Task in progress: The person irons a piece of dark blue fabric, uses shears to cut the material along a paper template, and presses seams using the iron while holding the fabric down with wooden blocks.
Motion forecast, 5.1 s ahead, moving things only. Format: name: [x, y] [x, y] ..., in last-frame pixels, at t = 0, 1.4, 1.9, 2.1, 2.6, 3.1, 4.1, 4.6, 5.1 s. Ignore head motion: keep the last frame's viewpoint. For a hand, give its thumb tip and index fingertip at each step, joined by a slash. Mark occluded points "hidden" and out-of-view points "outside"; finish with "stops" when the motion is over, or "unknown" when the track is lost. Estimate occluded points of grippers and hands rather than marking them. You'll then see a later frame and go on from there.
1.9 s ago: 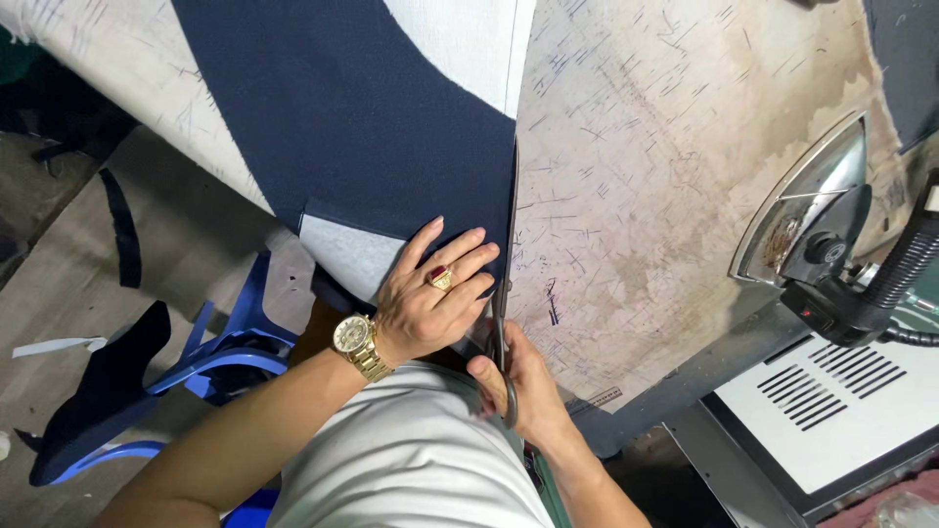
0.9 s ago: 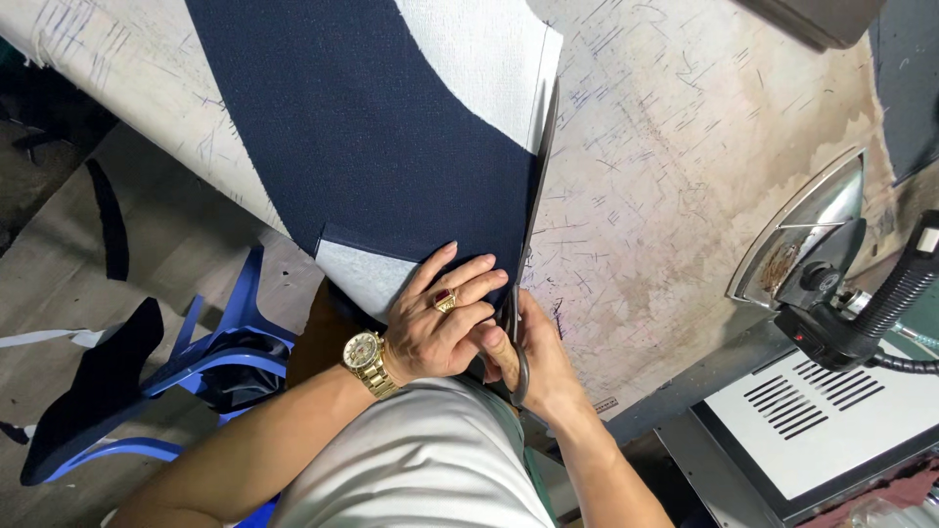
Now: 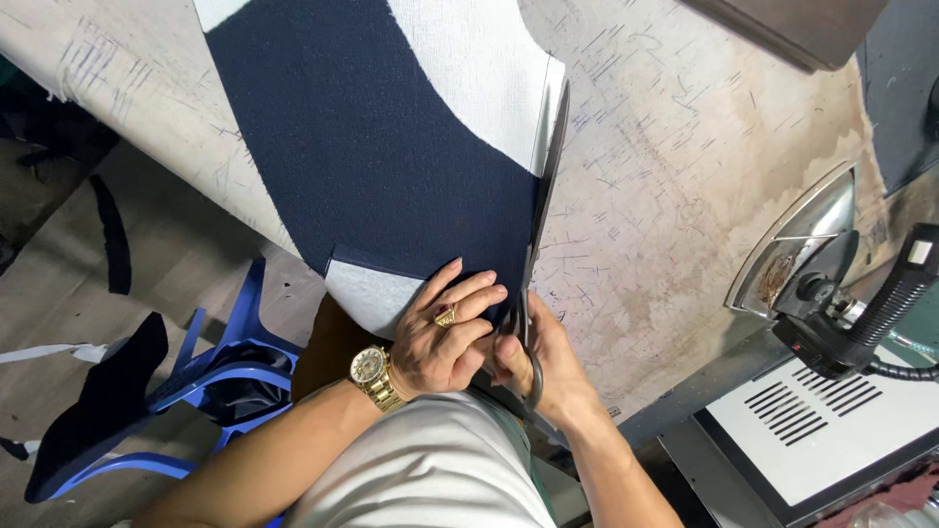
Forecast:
dark blue fabric piece with white interfacing: [411, 176] [389, 155] [386, 147] [388, 144] [385, 147] [382, 140] [351, 125] [299, 8] [299, 8]
large metal tailor's shears: [536, 257] [538, 229] [536, 231] [538, 223] [537, 216] [535, 215] [582, 339] hidden hidden
left hand: [485, 334]/[490, 329] [474, 344]/[483, 331] [475, 348]/[483, 333] [467, 348]/[480, 329] [471, 347]/[475, 334] [474, 346]/[478, 334] [225, 203]/[242, 213] unknown
right hand: [497, 341]/[489, 321] [500, 314]/[497, 311] [508, 318]/[494, 313] [505, 317]/[493, 302] [499, 296]/[488, 302] [493, 301]/[485, 300] [558, 403]/[539, 369] unknown

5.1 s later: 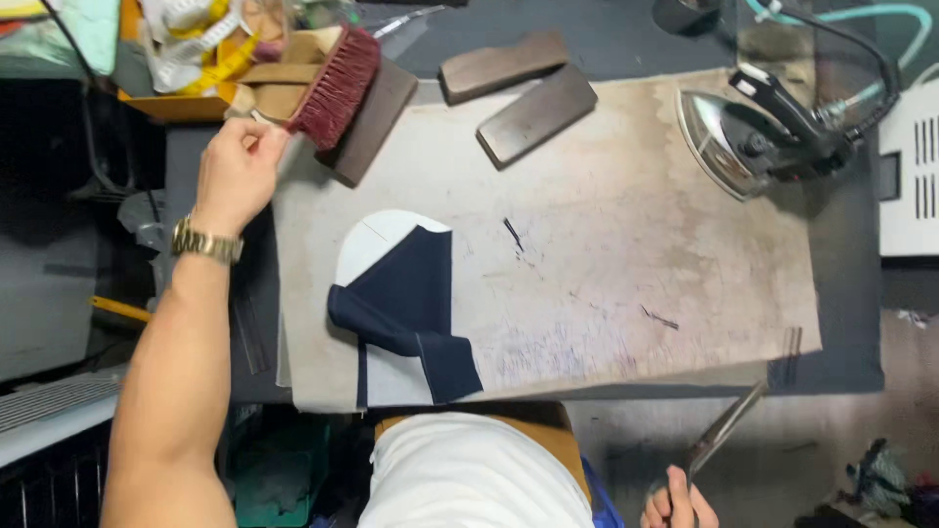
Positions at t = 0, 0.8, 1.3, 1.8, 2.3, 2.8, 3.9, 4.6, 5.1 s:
dark blue fabric piece with white interfacing: [401, 305] [401, 305] [401, 305] [407, 300] [528, 269] [532, 284] [589, 224] [524, 261] [578, 249]
large metal tailor's shears: hidden [832, 427] [832, 264] [829, 274] [827, 290] stops
red hand brush: [326, 95] [677, 428] [301, 191] [291, 170] stops
steam iron with black handle: [760, 139] [760, 139] [760, 139] [760, 139] [762, 128] [778, 132] stops
left hand: [289, 141]/[279, 145] [635, 410]/[635, 395] [313, 282]/[297, 259] [350, 277]/[335, 299] [631, 293]/[616, 272] [517, 334]/[498, 279] [316, 268]/[352, 224] [483, 264]/[481, 250] [586, 168]/[585, 141]

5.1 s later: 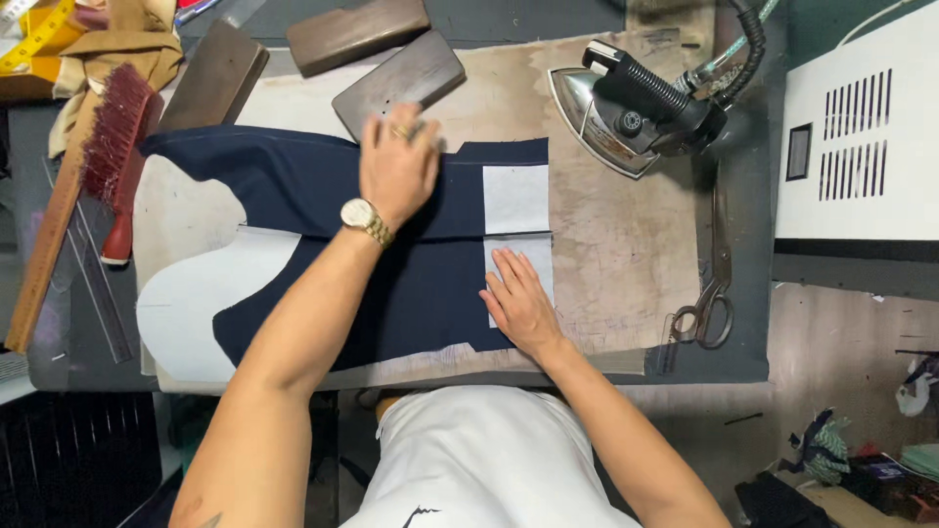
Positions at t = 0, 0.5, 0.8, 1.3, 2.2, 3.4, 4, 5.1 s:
dark blue fabric piece with white interfacing: [403, 249] [403, 249] [403, 249] [403, 249] [403, 249] [385, 245] [383, 245] [345, 256]
steam iron with black handle: [634, 114] [634, 114] [634, 114] [634, 114] [634, 114] [634, 114] [634, 114] [653, 208]
dark wooden block with small holes: [399, 85] [500, 165] stops
brown wooden block: [358, 32] [358, 32] [388, 33] [442, 134] [522, 285] [516, 340] stops
left hand: [441, 154]/[437, 124] [492, 198]/[506, 152] [384, 65]/[374, 14] [418, 176]/[404, 119] [495, 313]/[512, 272] [526, 252]/[531, 241] [525, 250]/[524, 243] [522, 253]/[536, 234]
right hand: [479, 291]/[486, 274] [507, 309]/[506, 306] [501, 342]/[500, 325] [472, 354]/[478, 332] [486, 380]/[490, 351] [549, 237]/[542, 229] [549, 237]/[543, 229] [653, 174]/[670, 184]

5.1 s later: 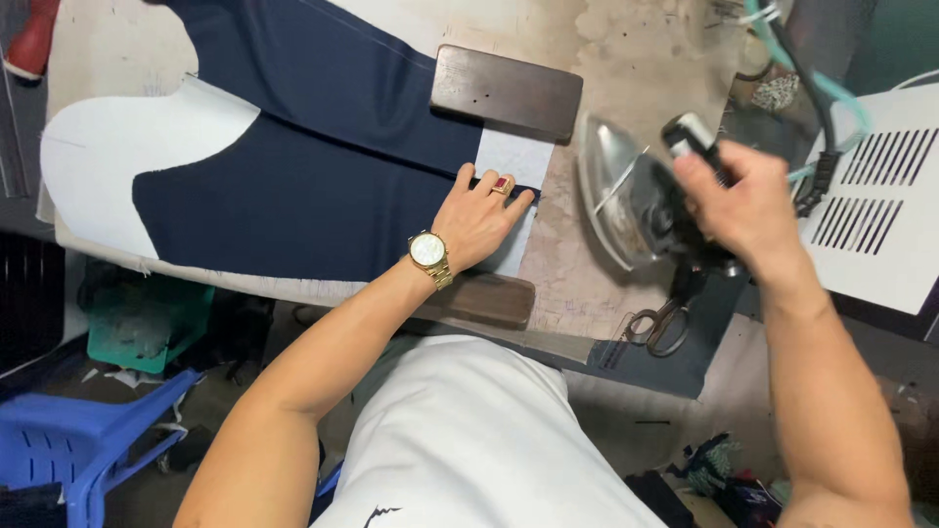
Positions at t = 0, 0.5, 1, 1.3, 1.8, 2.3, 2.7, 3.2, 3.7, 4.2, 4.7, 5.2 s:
dark blue fabric piece with white interfacing: [301, 147] [301, 147] [328, 154] [317, 144] [314, 141] [309, 139] [312, 159] stops
steam iron with black handle: [657, 198] [605, 239] [570, 216] [553, 210] [521, 199] [463, 178] [435, 170] [389, 157] [328, 139] [262, 118] [213, 104] [176, 93]
left hand: [504, 206]/[525, 190] [496, 208]/[516, 188] [302, 140]/[315, 129] [260, 119]/[257, 122] [223, 103]/[210, 98] [219, 98]/[198, 91] [210, 113]/[202, 62] [189, 131]/[192, 25] [182, 131]/[187, 21] [174, 132]/[181, 17] [124, 155]/[89, 105] [66, 177]/[44, 144]
right hand: [674, 158]/[686, 176] [588, 240]/[612, 227] [546, 229]/[578, 212] [522, 224]/[553, 201] [472, 208]/[519, 199] [404, 185]/[456, 176] [376, 172]/[425, 162] [322, 164]/[373, 152] [247, 135]/[302, 127] [172, 114]/[228, 104] [120, 98]/[178, 88] [73, 92]/[140, 81]

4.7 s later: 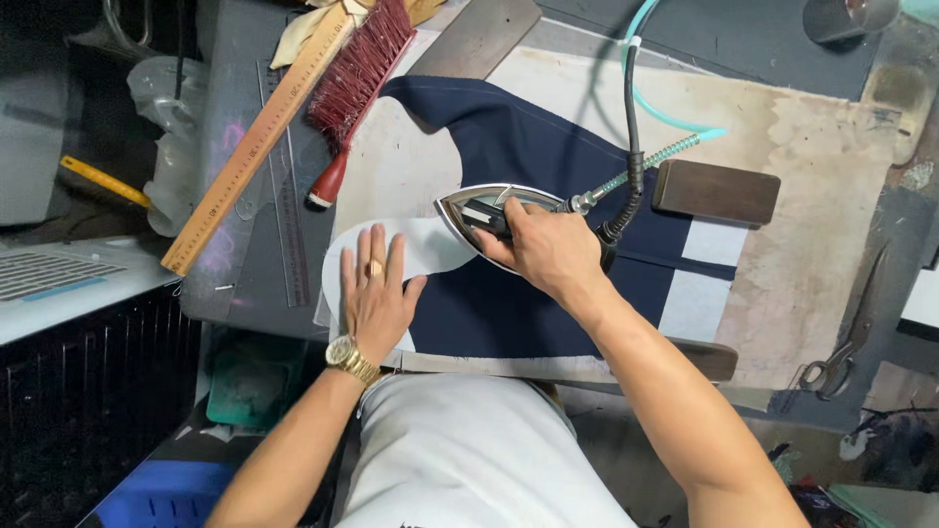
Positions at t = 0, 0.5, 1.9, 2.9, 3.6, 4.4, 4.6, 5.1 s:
steam iron with black handle: [514, 227] [487, 219] [488, 216] [704, 265] [821, 275] stops
dark wooden block with small holes: [716, 194] [716, 194] [716, 194] [716, 194] [716, 194] [451, 240] [446, 241] [559, 339]
brown wooden block: [704, 359] [704, 359] [704, 359] [704, 359] [704, 359] [687, 371] [689, 355] [753, 287]
dark wooden block: [477, 38] [477, 38] [369, 134] [523, 236] [703, 274] [716, 265] stops
left hand: [423, 270]/[403, 233] [384, 295]/[364, 268] [387, 176]/[346, 112] [530, 268]/[550, 238] [708, 301]/[748, 282] [470, 278]/[467, 243] [466, 280]/[461, 244] [578, 374]/[601, 350]
right hand: [480, 239]/[518, 226] [453, 240]/[489, 223] [456, 235]/[497, 221] [734, 289]/[776, 281] [856, 237]/[899, 217] [670, 383]/[695, 345] [685, 379]/[698, 356] [592, 390]/[611, 322]

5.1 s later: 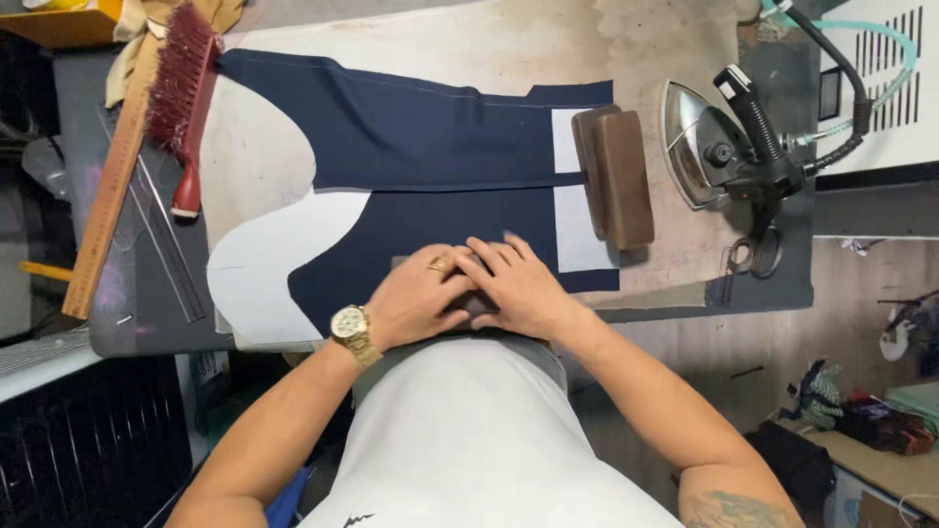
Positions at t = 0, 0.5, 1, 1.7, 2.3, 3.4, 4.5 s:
dark blue fabric piece with white interfacing: [418, 191] [430, 193] [433, 200] stops
dark wooden block with small holes: [440, 279] [639, 143] [641, 155] stops
left hand: [461, 305]/[469, 272] [317, 189]/[297, 183] [320, 185]/[319, 198] [312, 187]/[312, 200] stops
right hand: [481, 317]/[468, 242] [605, 178]/[652, 150] [469, 258]/[476, 240] [431, 214]/[441, 194] [404, 224]/[407, 207] [454, 245]/[459, 237] [502, 244]/[503, 239]

